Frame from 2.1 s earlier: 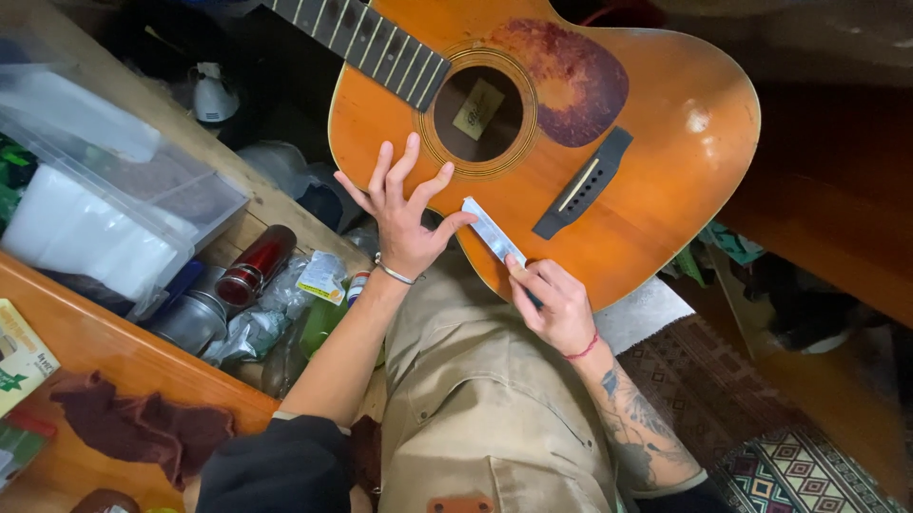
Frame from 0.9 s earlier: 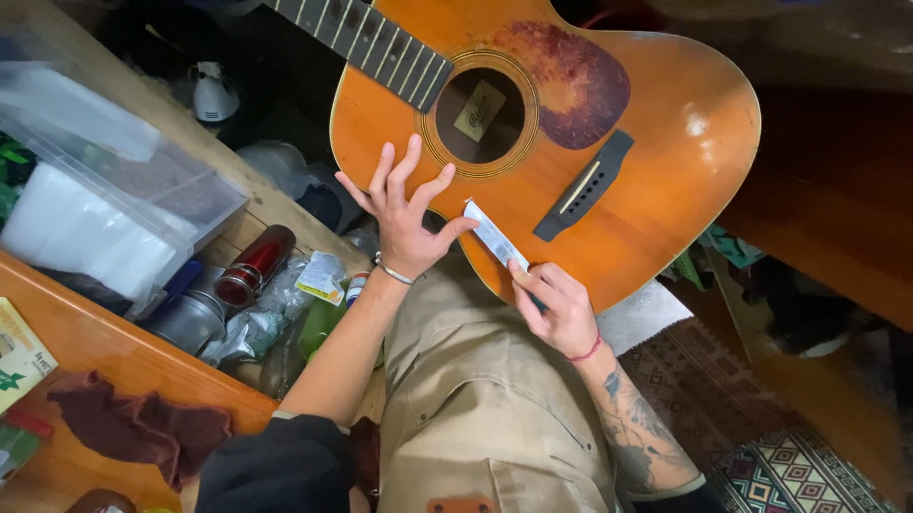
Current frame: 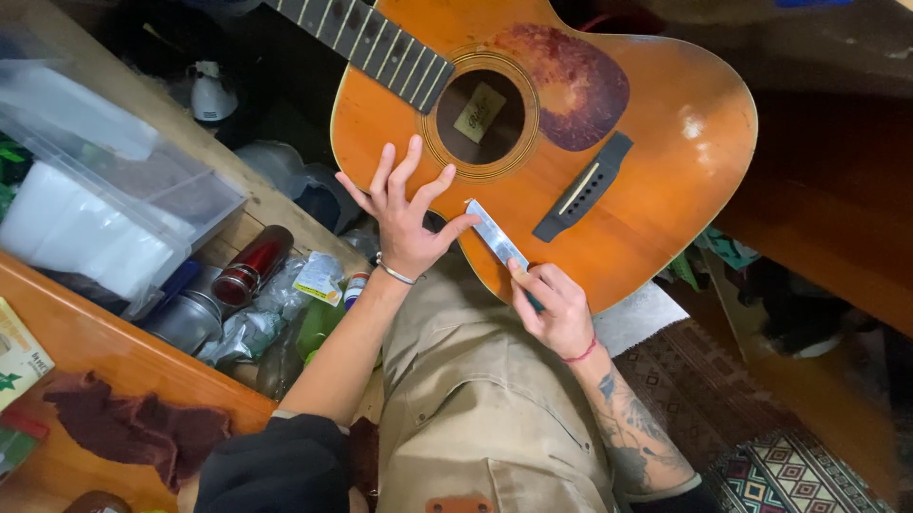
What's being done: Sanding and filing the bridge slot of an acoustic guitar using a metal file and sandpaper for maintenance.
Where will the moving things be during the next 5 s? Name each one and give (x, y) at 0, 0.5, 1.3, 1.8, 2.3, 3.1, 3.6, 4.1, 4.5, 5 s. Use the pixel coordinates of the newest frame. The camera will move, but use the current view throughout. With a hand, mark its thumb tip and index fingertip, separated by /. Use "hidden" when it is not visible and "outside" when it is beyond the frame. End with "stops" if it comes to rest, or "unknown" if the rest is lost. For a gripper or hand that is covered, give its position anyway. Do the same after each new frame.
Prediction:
metal blade tool with blue handle: (506, 251) (531, 262) (538, 268) (529, 264) (488, 288) (511, 240) (506, 244) (503, 246) (502, 246) (504, 258)
left hand: (482, 212)/(458, 170) (474, 208)/(465, 190) (354, 198)/(355, 208) (372, 210)/(369, 203) (433, 228)/(436, 231) (473, 205)/(447, 190) (510, 213)/(458, 186) (512, 208)/(453, 189) (508, 206)/(456, 188) (501, 223)/(443, 194)
right hand: (517, 279)/(510, 271) (535, 296)/(532, 284) (541, 296)/(538, 288) (533, 295)/(530, 284) (502, 314)/(499, 306) (519, 253)/(519, 261) (514, 252)/(512, 258) (511, 253)/(510, 260) (507, 252)/(508, 260) (510, 264)/(512, 272)

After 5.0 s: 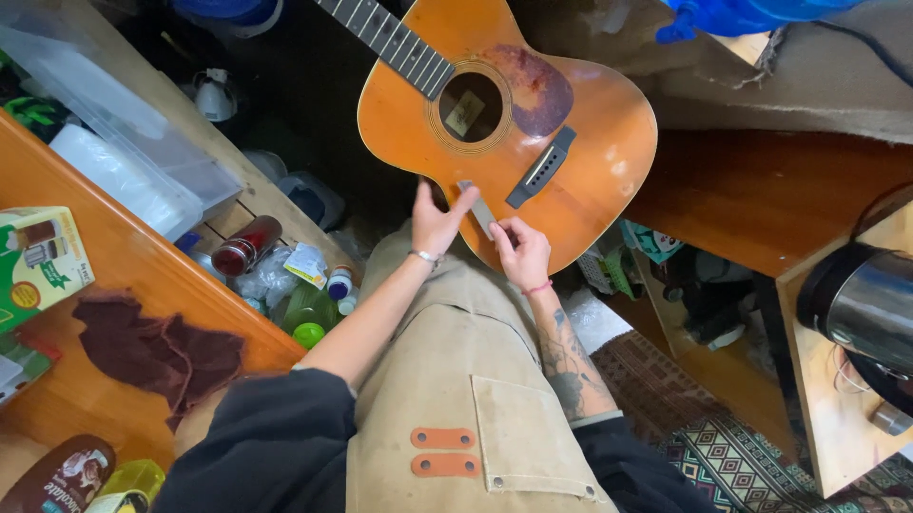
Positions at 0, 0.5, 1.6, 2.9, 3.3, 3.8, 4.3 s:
metal blade tool with blue handle: (486, 221) (482, 238) (479, 211) (478, 211) (478, 211) (499, 204) (492, 208)
left hand: (490, 181)/(439, 170) (458, 205)/(453, 204) (492, 186)/(451, 178) (485, 186)/(448, 175) (485, 186)/(448, 175) (470, 166)/(449, 178) (470, 172)/(451, 180)

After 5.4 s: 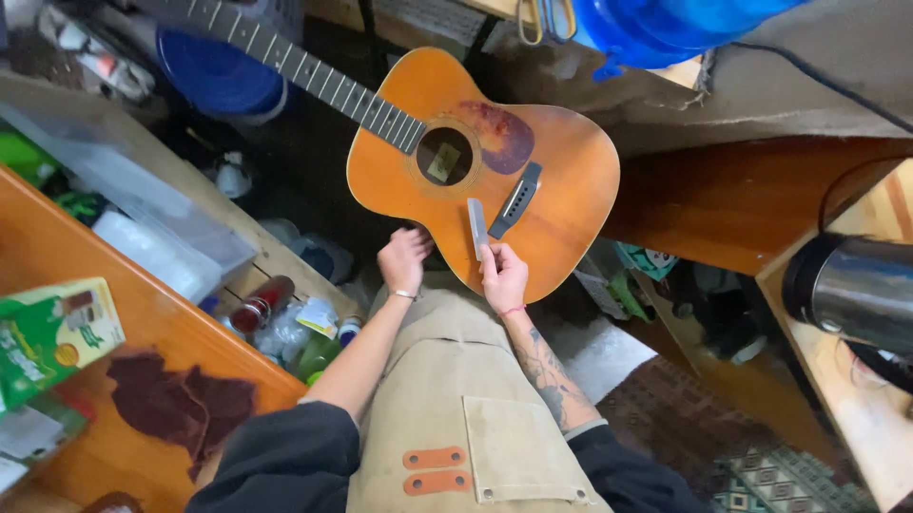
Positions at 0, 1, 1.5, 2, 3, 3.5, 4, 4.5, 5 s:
metal blade tool with blue handle: (479, 238) (500, 236) (502, 238) (520, 239) (530, 234) (522, 234) stops
left hand: (404, 230)/(423, 229) (458, 208)/(434, 235) (458, 206)/(433, 221) (448, 218)/(443, 191) (469, 279)/(477, 239) (468, 235)/(446, 195) (483, 280)/(448, 237) (468, 245)/(440, 203) (482, 289)/(476, 258)
right hand: (484, 245)/(480, 255) (502, 238)/(495, 248) (503, 239)/(496, 249) (525, 236)/(515, 246) (534, 230)/(524, 239) (528, 231)/(520, 240) (523, 228)/(514, 237) stops

